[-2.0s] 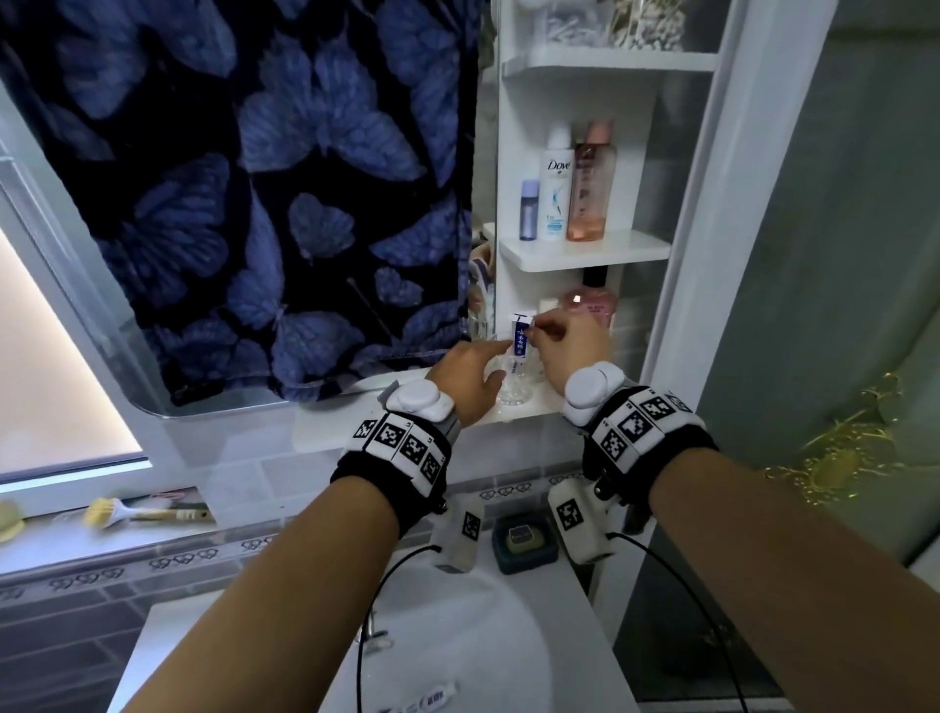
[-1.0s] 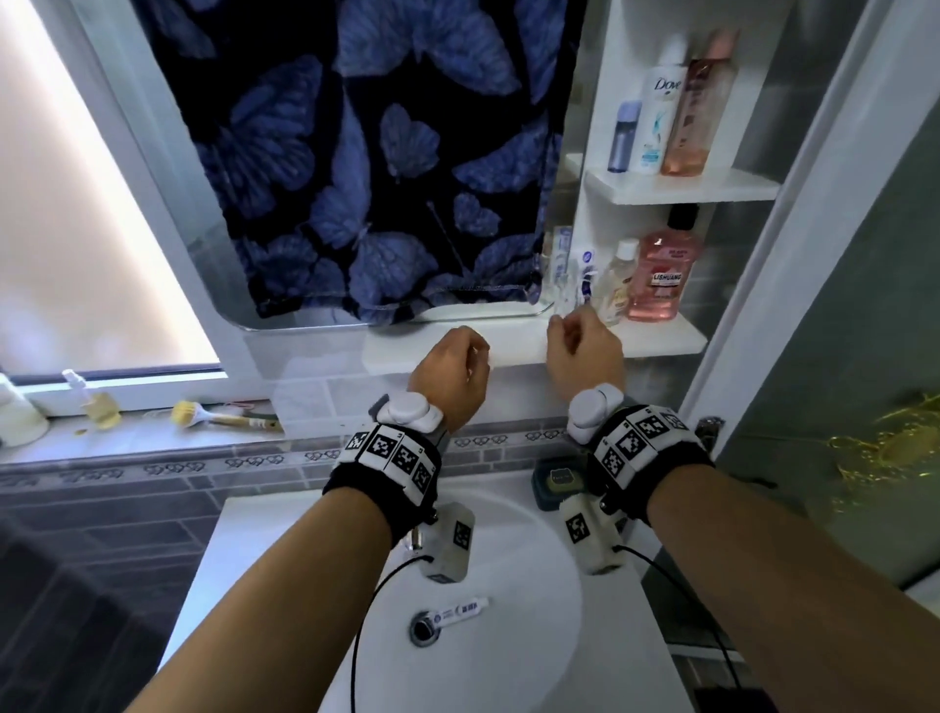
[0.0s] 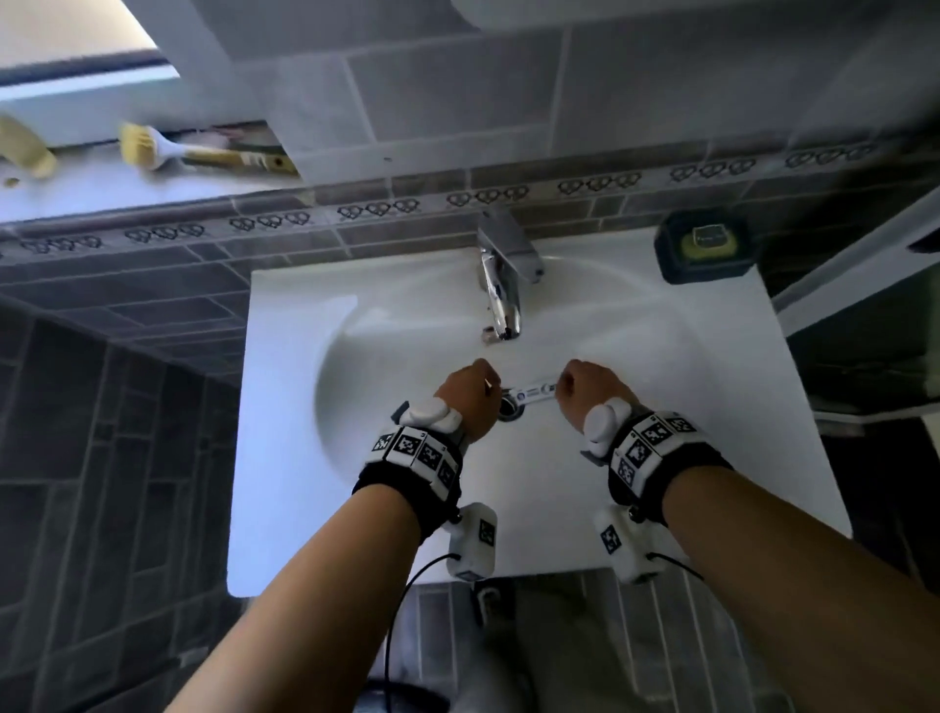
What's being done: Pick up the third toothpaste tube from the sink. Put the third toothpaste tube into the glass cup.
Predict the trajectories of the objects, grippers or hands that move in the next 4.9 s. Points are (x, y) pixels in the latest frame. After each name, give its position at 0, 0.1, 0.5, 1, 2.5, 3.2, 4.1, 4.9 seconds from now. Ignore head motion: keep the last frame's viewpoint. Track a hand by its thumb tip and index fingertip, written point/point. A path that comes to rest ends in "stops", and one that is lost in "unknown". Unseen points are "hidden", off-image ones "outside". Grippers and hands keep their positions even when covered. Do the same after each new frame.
white toothpaste tube with blue lettering: (538, 391) (538, 391) (537, 357) (518, 350) (508, 311) (493, 303) (481, 319) (486, 329)
left hand: (494, 384)/(492, 384) (490, 382)/(489, 376) (480, 372)/(480, 346) (488, 357)/(490, 344) (500, 348)/(504, 370) (491, 339)/(480, 362) (487, 341)/(496, 370) (488, 335)/(502, 361)
right hand: (558, 382)/(564, 383) (554, 378)/(554, 364) (553, 366)/(556, 346) (528, 351)/(537, 356) (507, 330)/(501, 338) (502, 342)/(505, 350) (498, 335)/(498, 359) (497, 335)/(495, 357)

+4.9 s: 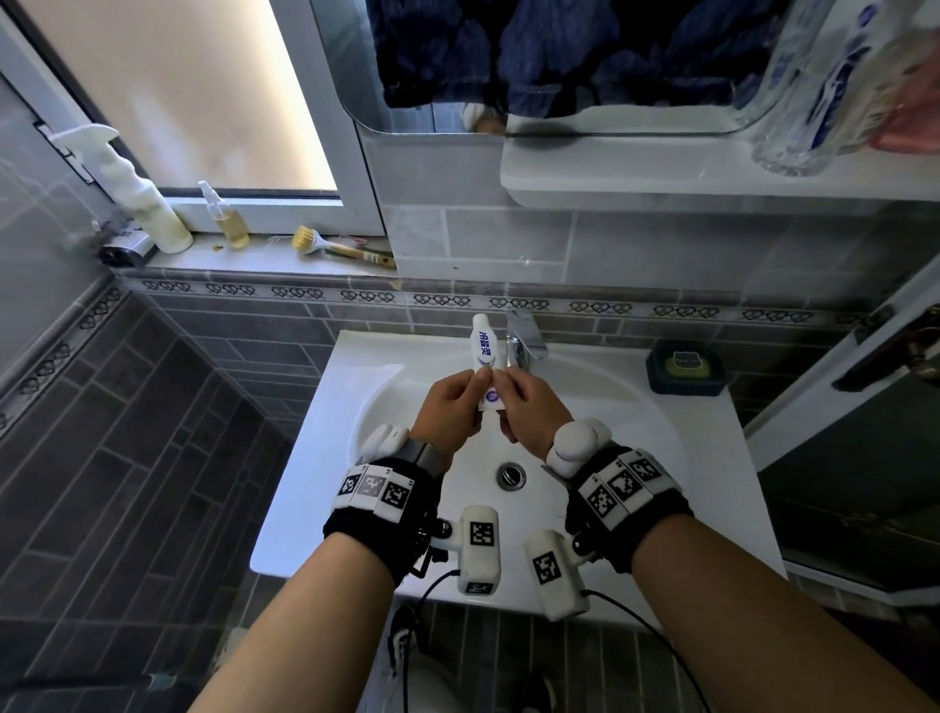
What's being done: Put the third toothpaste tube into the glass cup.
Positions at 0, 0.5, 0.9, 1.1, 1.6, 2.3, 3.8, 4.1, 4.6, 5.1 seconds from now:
white toothpaste tube with blue lettering: (486, 363) (483, 360) (493, 357) (489, 360) (492, 359) (497, 358) (477, 333) (470, 318) (460, 319) (461, 314)
left hand: (487, 370)/(499, 396) (490, 369)/(500, 401) (492, 367)/(499, 394) (489, 357)/(498, 394) (488, 358)/(496, 390) (497, 347)/(512, 375) (497, 342)/(504, 359) (496, 344)/(498, 361) (493, 355)/(492, 363) (483, 348)/(492, 349)
right hand: (496, 371)/(492, 392) (493, 363)/(482, 379) (493, 352)/(484, 371) (493, 356)/(485, 378) (497, 354)/(487, 377) (499, 345)/(496, 365) (514, 356)/(504, 347) (510, 353)/(506, 344) (502, 355)/(506, 344) (499, 354)/(496, 345)

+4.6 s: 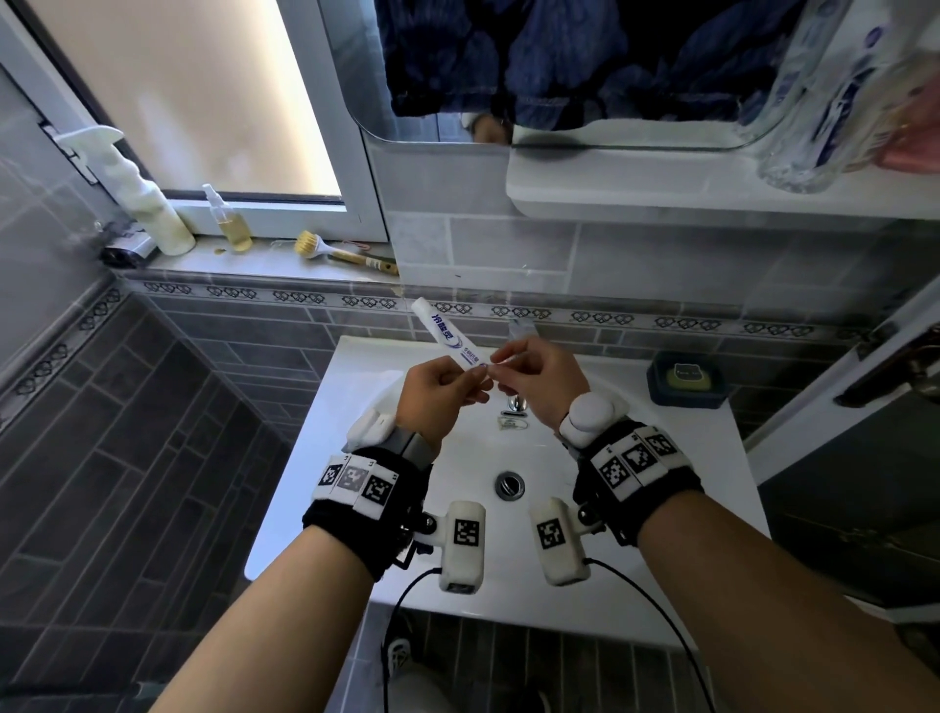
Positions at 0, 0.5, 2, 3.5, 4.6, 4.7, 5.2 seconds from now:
white toothpaste tube with blue lettering: (449, 337) (450, 331) (460, 333) (466, 320) (450, 310) (451, 305) (469, 306)
left hand: (481, 372)/(480, 379) (472, 364)/(480, 366) (466, 352)/(467, 360) (466, 338)/(470, 346) (449, 321)/(462, 329) (450, 315)/(463, 325) (465, 301)/(471, 333)
right hand: (490, 372)/(494, 361) (487, 371)/(484, 363) (478, 360)/(476, 347) (477, 344)/(477, 335) (465, 331)/(467, 319) (464, 327)/(468, 317) (476, 318)/(480, 314)

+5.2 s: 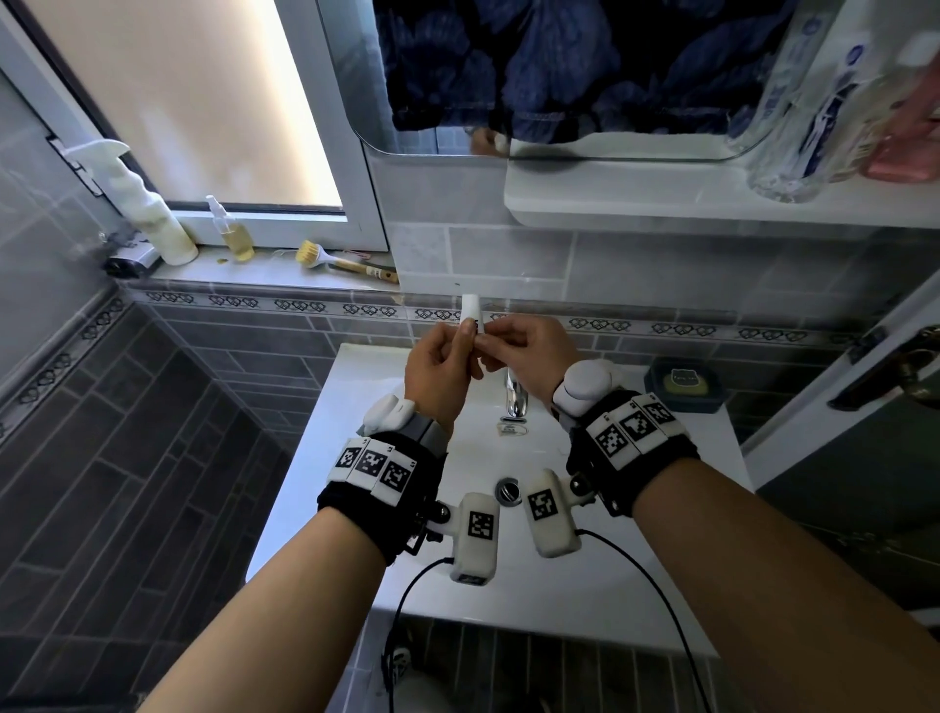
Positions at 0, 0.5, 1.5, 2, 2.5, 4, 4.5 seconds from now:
white toothpaste tube with blue lettering: (472, 326) (480, 332) (610, 131) (834, 36) (863, 70) outside outside
left hand: (467, 322)/(474, 353) (478, 332)/(481, 361) (617, 125)/(618, 136) (811, 23)/(816, 33) (814, 113)/(786, 110) outside outside
right hand: (478, 338)/(483, 333) (486, 348)/(490, 346) (671, 145)/(669, 126) (890, 58)/(870, 54) (917, 20)/(912, 30) outside outside

